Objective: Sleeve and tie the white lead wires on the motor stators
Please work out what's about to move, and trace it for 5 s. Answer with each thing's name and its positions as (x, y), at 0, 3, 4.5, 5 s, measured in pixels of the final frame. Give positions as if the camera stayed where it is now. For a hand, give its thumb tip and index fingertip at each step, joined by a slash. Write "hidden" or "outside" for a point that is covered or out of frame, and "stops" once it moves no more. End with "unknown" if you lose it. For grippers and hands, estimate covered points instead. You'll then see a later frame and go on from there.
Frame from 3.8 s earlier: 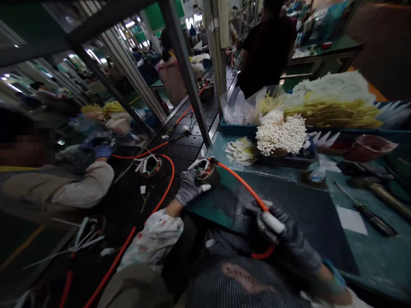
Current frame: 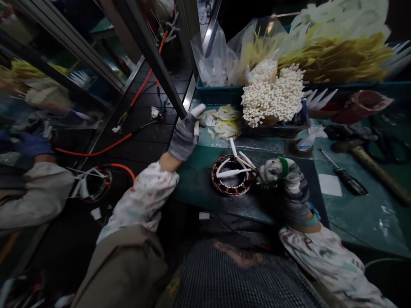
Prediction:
motor stator with white leads and orange cable: hidden (239, 190) (256, 184) (259, 182)
left hand: (198, 126)/(205, 114) (237, 214)/(237, 183) (256, 199)/(256, 166) (257, 199)/(261, 167)

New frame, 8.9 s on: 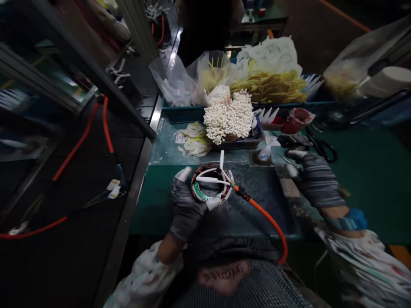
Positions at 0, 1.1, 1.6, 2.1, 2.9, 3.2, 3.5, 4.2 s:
motor stator with white leads and orange cable: hidden (213, 183) (200, 189) (196, 189) (197, 187) (199, 187) (200, 188) (196, 189)
thin white tie: hidden (246, 199) (216, 215) hidden hidden hidden hidden hidden
right hand: (286, 162)/(286, 152) (263, 169)/(272, 168) (245, 216)/(229, 226) unknown

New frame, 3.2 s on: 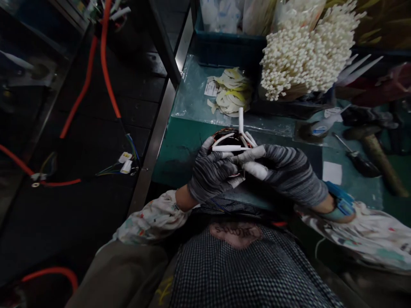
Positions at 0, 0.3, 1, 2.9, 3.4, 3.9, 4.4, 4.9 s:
thin white tie: hidden hidden hidden (253, 173) (241, 191) (232, 181) (233, 180) (234, 176)
left hand: (241, 177)/(235, 171) (241, 177)/(240, 169) (227, 170)/(233, 167) (235, 177)/(225, 169) (232, 177)/(224, 171) stops
right hand: (245, 164)/(238, 161) (247, 178)/(239, 175) (253, 145)/(258, 123) (309, 163)/(310, 156) (265, 214)/(242, 202) (222, 160)/(228, 157) (233, 159)/(230, 160) (235, 167)/(231, 162)

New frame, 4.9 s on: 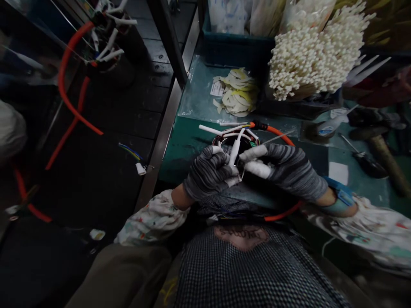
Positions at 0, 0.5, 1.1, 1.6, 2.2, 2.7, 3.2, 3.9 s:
motor stator with white leads and orange cable: (236, 151) (238, 151) (238, 152) (237, 153) (231, 154) (235, 152) (240, 150) (245, 177)
thin white tie: hidden (273, 140) (275, 141) (274, 141) hidden hidden (272, 141) (273, 212)
thin white tie: (242, 175) (243, 179) (243, 176) (242, 176) hidden hidden (231, 172) (253, 219)
right hand: (243, 166)/(239, 161) (246, 175)/(238, 171) (245, 165)/(242, 164) (246, 168)/(243, 166) (234, 156)/(227, 160) (343, 130)/(353, 130) unknown

